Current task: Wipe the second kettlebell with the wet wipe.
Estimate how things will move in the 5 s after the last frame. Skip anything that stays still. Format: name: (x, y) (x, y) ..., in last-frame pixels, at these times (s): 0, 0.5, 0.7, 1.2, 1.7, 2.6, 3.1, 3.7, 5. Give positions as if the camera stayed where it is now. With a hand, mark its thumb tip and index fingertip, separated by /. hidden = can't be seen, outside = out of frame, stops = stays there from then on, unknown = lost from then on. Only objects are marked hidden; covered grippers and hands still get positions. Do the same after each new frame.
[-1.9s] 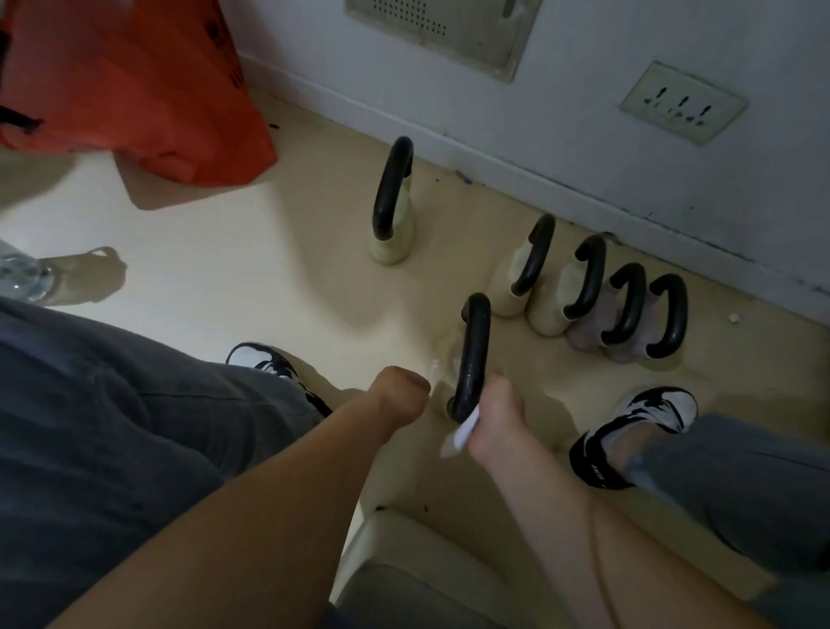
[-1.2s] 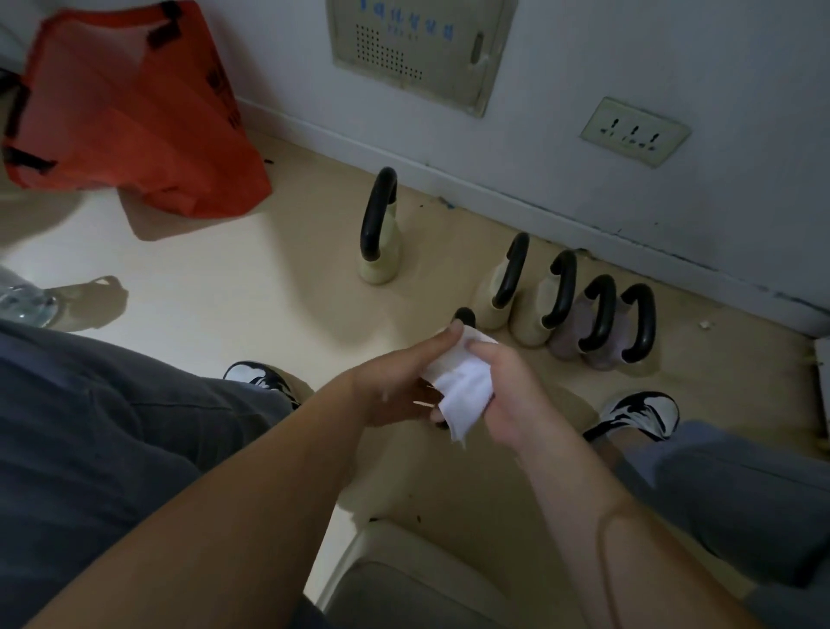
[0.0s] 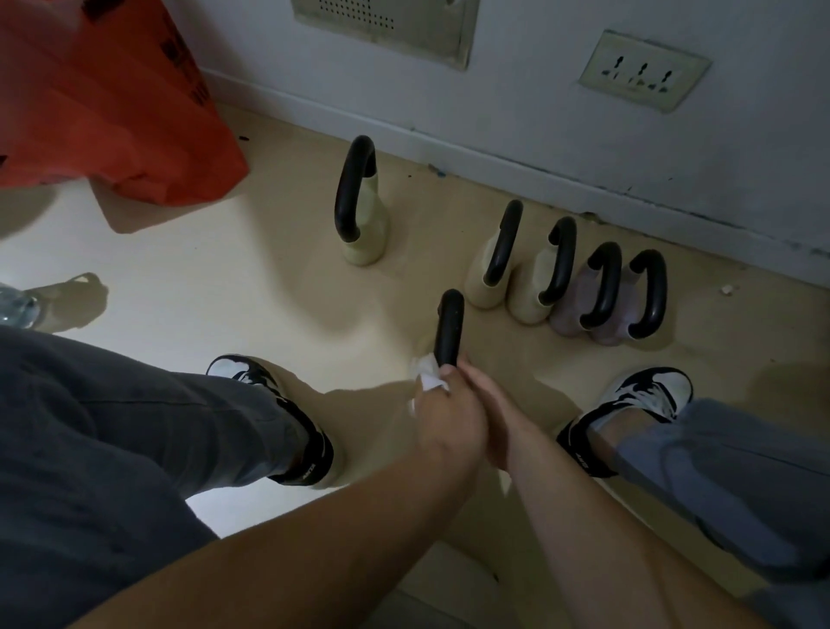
white wet wipe: (429, 375) (396, 396) (416, 379) (411, 392) (402, 335) (452, 286) (466, 386) (391, 384) (448, 408)
left hand: (441, 366)/(450, 362) (408, 398)/(416, 402) (454, 373)/(452, 375) (417, 387)/(442, 389) (403, 307)/(395, 323) (468, 280)/(467, 287) (462, 411)/(444, 347) (394, 383)/(403, 400) (431, 414)/(474, 380)
right hand: (446, 356)/(424, 373) (445, 353)/(430, 377) (444, 347)/(421, 380) (448, 352)/(428, 379) (476, 340)/(464, 348) (454, 366)/(446, 342) (447, 349)/(432, 366) (455, 330)/(446, 341) (489, 330)/(449, 355)

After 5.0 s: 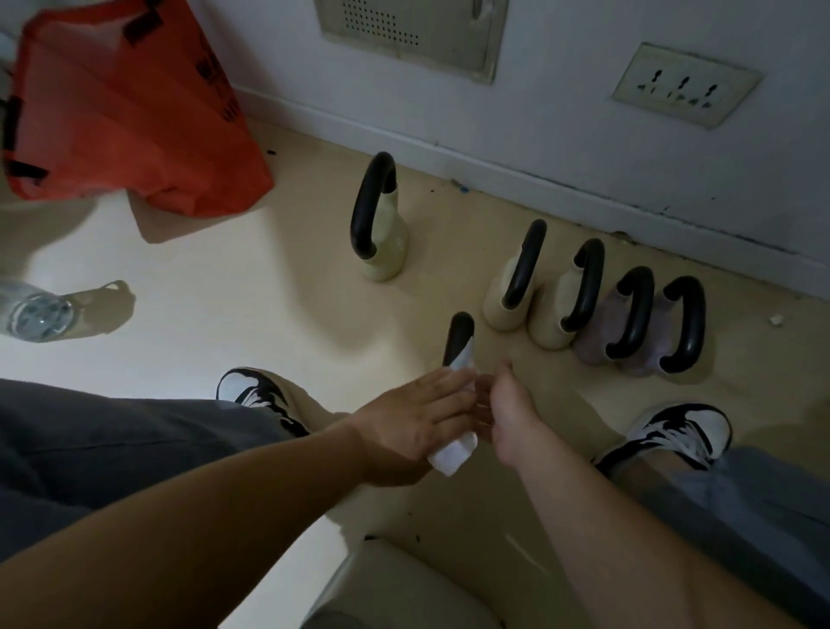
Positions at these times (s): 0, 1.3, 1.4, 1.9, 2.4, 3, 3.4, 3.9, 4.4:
white wet wipe: (455, 441) (406, 429) (419, 414) (444, 366) (526, 322) (454, 297) (437, 340) (433, 473) (484, 426)
left hand: (437, 446)/(484, 412) (405, 428)/(406, 430) (429, 411)/(441, 411) (440, 349)/(453, 344) (417, 336)/(416, 326) (416, 368)/(416, 359) (397, 407)/(407, 399) (391, 426)/(397, 427) (396, 398)/(406, 387)
right hand: (504, 357)/(461, 381) (488, 370)/(461, 388) (487, 370)/(460, 391) (451, 322)/(438, 331) (555, 284)/(545, 296) (456, 295)/(449, 309) (431, 368)/(449, 329) (433, 465)/(412, 479) (497, 376)/(476, 393)

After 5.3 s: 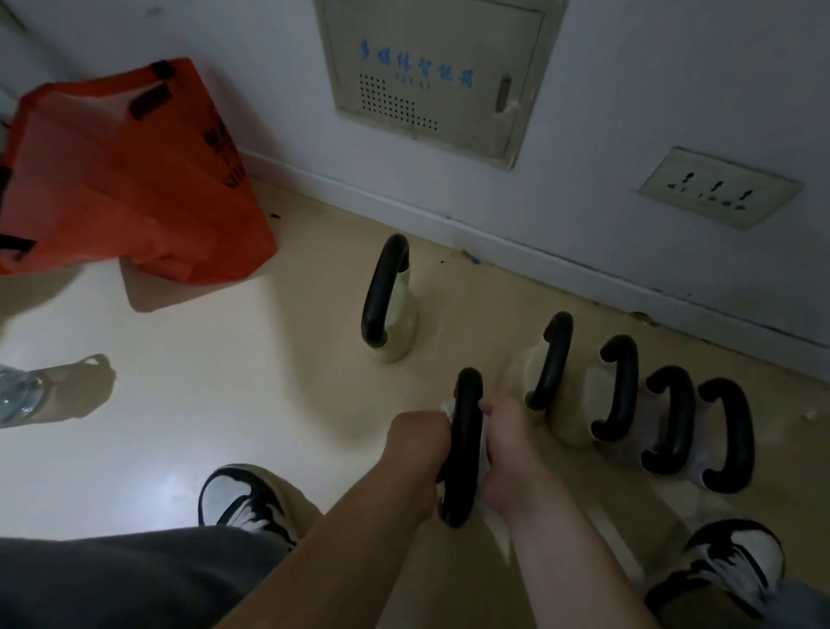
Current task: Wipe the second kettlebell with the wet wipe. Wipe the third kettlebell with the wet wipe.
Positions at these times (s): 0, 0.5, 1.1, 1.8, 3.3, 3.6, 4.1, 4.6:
white wet wipe: (477, 434) (451, 327) (458, 333) (463, 415) (450, 442) (516, 511) (547, 546) (472, 518)
cream kettlebell with black handle: (462, 447) (441, 325) stops
cream kettlebell with black handle: (542, 370) (542, 370) (542, 370) (536, 369) (485, 518) (514, 544) (537, 540) (492, 540)
left hand: (454, 415)/(466, 438) (432, 300)/(447, 307) (428, 345)/(434, 336) (467, 390)/(469, 403) (444, 454)/(442, 447) (535, 511)/(505, 529) (576, 574)/(545, 566) (490, 510)/(480, 539)
right hand: (469, 408)/(451, 417) (449, 293)/(426, 293) (461, 321)/(467, 333) (560, 366)/(558, 376) (520, 578)/(519, 560) (546, 580)/(543, 565) (549, 567)/(547, 559) (539, 583)/(545, 555)

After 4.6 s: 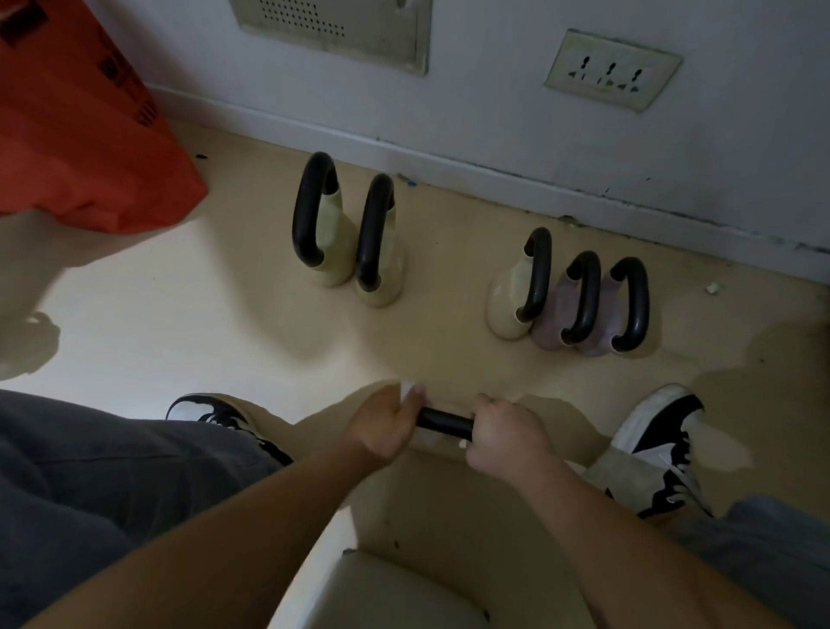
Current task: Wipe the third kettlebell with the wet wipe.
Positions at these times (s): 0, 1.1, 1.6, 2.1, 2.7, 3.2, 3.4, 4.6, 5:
white wet wipe: (409, 392) (455, 383) (421, 281) (445, 374) (446, 397) (476, 416) (434, 400) (426, 458) (333, 409)
cream kettlebell with black handle: (444, 425) (454, 419) (446, 425) (448, 428) (413, 400) (422, 416) (459, 436) (437, 431) (429, 449)
left hand: (421, 381)/(419, 410) (433, 368)/(449, 389) (445, 277)/(442, 277) (449, 371)/(439, 393) (492, 420)/(475, 428) (503, 459)/(497, 435) (432, 403)/(433, 397) (409, 409)/(420, 415) (351, 393)/(371, 401)
right hand: (472, 437)/(477, 417) (430, 446)/(442, 452) (445, 441)/(456, 442) (458, 442)/(464, 443) (461, 434)/(467, 432) (505, 458)/(484, 449) (511, 422)/(484, 441) (440, 429)/(474, 460) (433, 422)/(439, 479)

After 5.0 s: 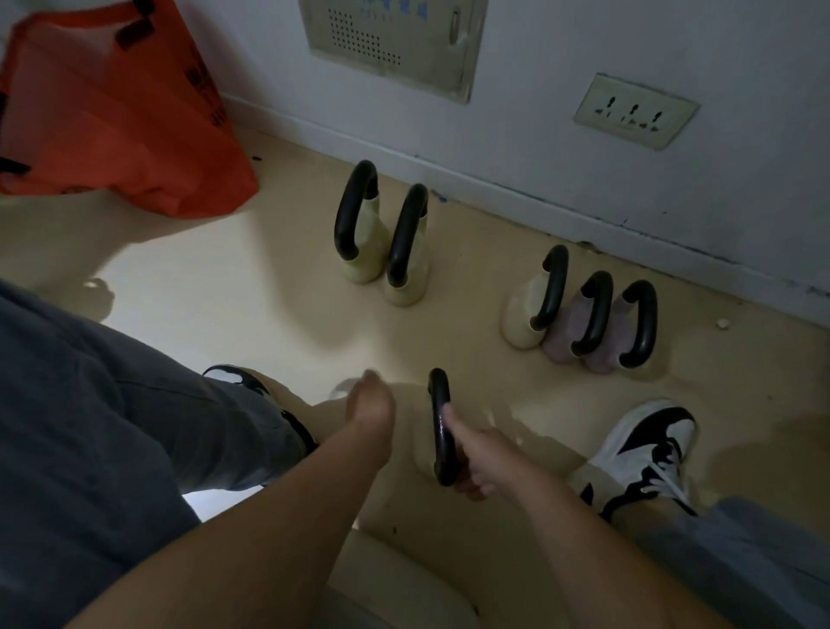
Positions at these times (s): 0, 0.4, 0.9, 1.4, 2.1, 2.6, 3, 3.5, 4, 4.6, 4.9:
white wet wipe: (353, 386) (444, 416) (437, 387) (442, 377) (423, 425) (420, 429) (417, 427) (405, 428) (448, 488) (393, 349) (395, 357)
cream kettlebell with black handle: (438, 429) (448, 416) (452, 399) (458, 401) (450, 416) (444, 417) (446, 414) (434, 428) (439, 420) (434, 428) (443, 418)
left hand: (371, 374)/(388, 385) (471, 435)/(442, 409) (470, 411)/(436, 392) (470, 421)/(450, 398) (444, 436)/(440, 451) (432, 431)/(449, 417) (441, 439)/(434, 412) (390, 383)/(391, 404) (414, 445)/(430, 449) (397, 340)/(389, 368) (429, 398)/(452, 419)
right hand: (445, 405)/(444, 462) (469, 370)/(445, 399) (478, 375)/(443, 401) (465, 377)/(433, 401) (474, 373)/(438, 404) (424, 387)/(426, 413) (421, 376)/(424, 411) (420, 377)/(420, 420) (423, 376)/(427, 416) (426, 375)/(427, 420) (423, 375)/(422, 412)

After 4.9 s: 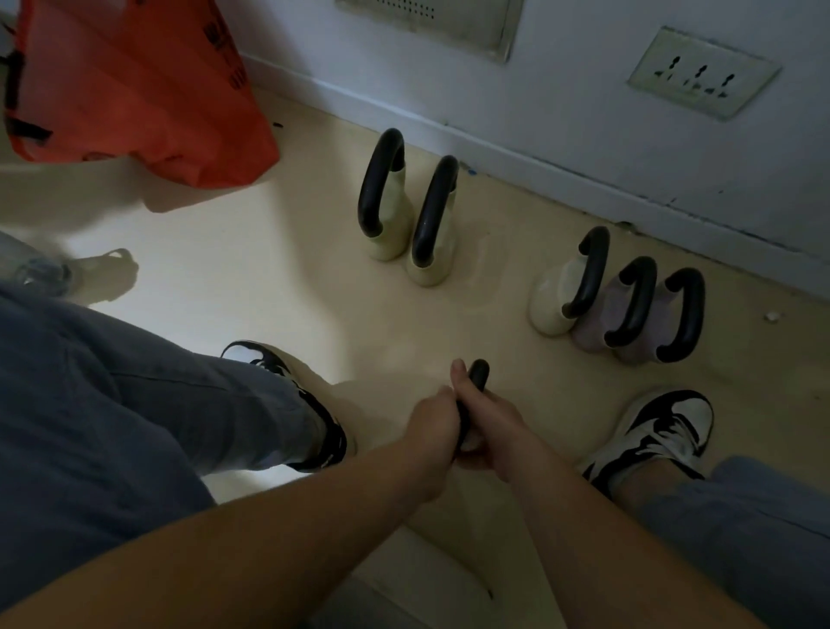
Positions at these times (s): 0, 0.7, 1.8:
white wet wipe: (419, 344) (423, 362) (519, 381)
cream kettlebell with black handle: (467, 409) (456, 417) (445, 434)
left hand: (453, 388)/(476, 410) (430, 354)/(423, 385) (469, 363)/(470, 363)
right hand: (448, 364)/(444, 399) (451, 361)/(449, 399) (559, 354)/(529, 360)

